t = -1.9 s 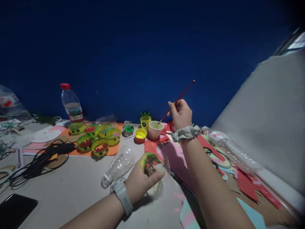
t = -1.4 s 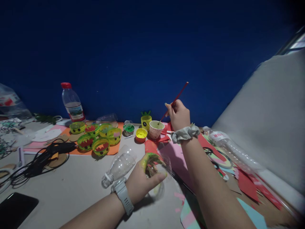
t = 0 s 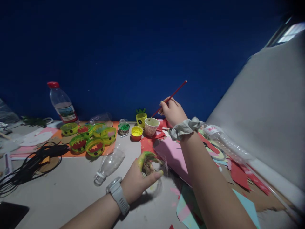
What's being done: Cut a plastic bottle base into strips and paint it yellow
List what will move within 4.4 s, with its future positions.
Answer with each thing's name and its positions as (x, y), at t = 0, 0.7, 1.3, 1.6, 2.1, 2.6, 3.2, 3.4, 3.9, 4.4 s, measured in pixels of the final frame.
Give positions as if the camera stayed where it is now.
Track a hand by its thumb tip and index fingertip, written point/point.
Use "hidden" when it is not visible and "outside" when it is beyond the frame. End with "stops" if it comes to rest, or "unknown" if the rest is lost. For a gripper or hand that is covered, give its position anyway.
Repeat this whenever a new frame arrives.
right hand: (161, 102)/(162, 106) (159, 105)/(157, 108) (159, 101)/(161, 105) (160, 99)/(162, 104) (165, 96)/(164, 102) (160, 100)/(164, 107) (161, 100)/(165, 107) (162, 99)/(166, 107) (166, 97)/(165, 106) (167, 97)/(163, 106)

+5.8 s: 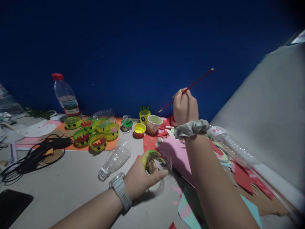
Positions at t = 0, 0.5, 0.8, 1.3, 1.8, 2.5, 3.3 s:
red-handled paintbrush: hidden (195, 85) (198, 83) (183, 93) (177, 94) (177, 96) (180, 101)
clear plastic bottle base: (159, 164) (158, 166) (153, 160) (141, 152) stops
left hand: (168, 171)/(161, 157) (166, 171)/(160, 158) (154, 161)/(154, 154) (130, 147)/(142, 147) (126, 144)/(138, 139) (125, 146)/(140, 145) (126, 146)/(136, 141)

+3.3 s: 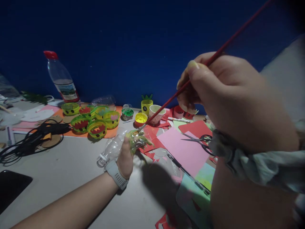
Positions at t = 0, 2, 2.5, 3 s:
red-handled paintbrush: (198, 72) (220, 77) (267, 33) outside
clear plastic bottle base: (140, 140) (143, 141) (147, 148) (209, 186)
left hand: (125, 132)/(136, 129) (135, 136)/(141, 135) (146, 140)/(152, 142) (198, 162)/(217, 184)
right hand: (190, 64)/(183, 91) (221, 63)/(215, 81) (302, 12)/outside outside

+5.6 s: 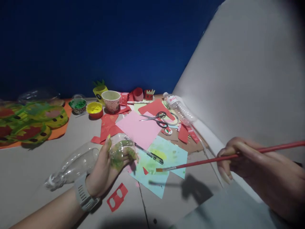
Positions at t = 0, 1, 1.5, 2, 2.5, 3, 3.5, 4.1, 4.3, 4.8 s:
red-handled paintbrush: hidden (213, 163) (222, 149) hidden (58, 45) (67, 52) (75, 58) (78, 66) (75, 65) (66, 29)
clear plastic bottle base: (122, 148) (130, 163) (88, 164) (62, 153) (62, 141) (68, 138) (68, 139) (65, 138) (65, 138) (69, 140)
left hand: (112, 137)/(133, 148) (120, 149)/(138, 163) (76, 153)/(97, 161) (48, 148)/(71, 142) (46, 140)/(69, 138) (50, 135)/(74, 135) (49, 136)/(75, 135) (45, 134)/(73, 135) (45, 134)/(73, 136) (49, 136)/(74, 136)

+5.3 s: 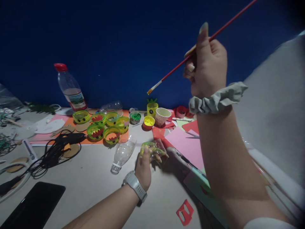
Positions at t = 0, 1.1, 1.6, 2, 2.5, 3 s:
red-handled paintbrush: (200, 48) (241, 169) (241, 167) (238, 169) (238, 168) (239, 167)
clear plastic bottle base: (156, 150) (163, 159) (163, 157) stops
left hand: (143, 144)/(155, 146) (153, 147)/(160, 151) (151, 146)/(159, 149) (154, 147)/(161, 147) stops
right hand: (203, 27)/(189, 57) (252, 163)/(235, 168) (240, 157)/(232, 165) (234, 159)/(229, 167) (236, 161)/(230, 167) (235, 159)/(229, 163)

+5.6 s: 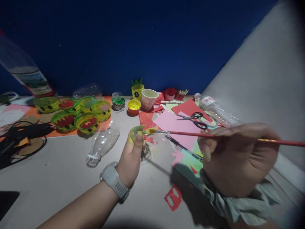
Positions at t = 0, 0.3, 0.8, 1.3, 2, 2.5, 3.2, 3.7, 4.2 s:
red-handled paintbrush: (225, 137) (227, 136) (234, 128) (228, 140) (235, 131) (231, 131) (232, 127) (232, 127) (204, 156)
left hand: (138, 131)/(147, 133) (133, 130)/(146, 137) (131, 131)/(144, 137) (138, 131)/(144, 131) (133, 130)/(140, 130) (132, 129)/(143, 129) (138, 130)/(146, 133) (133, 128)/(143, 132) (129, 127)/(147, 130)
right hand: (239, 122)/(230, 139) (244, 125)/(236, 135) (247, 117)/(233, 129) (240, 129)/(229, 138) (242, 122)/(234, 130) (243, 120)/(232, 131) (250, 111)/(232, 127) (242, 113)/(229, 124) (188, 147)/(182, 142)

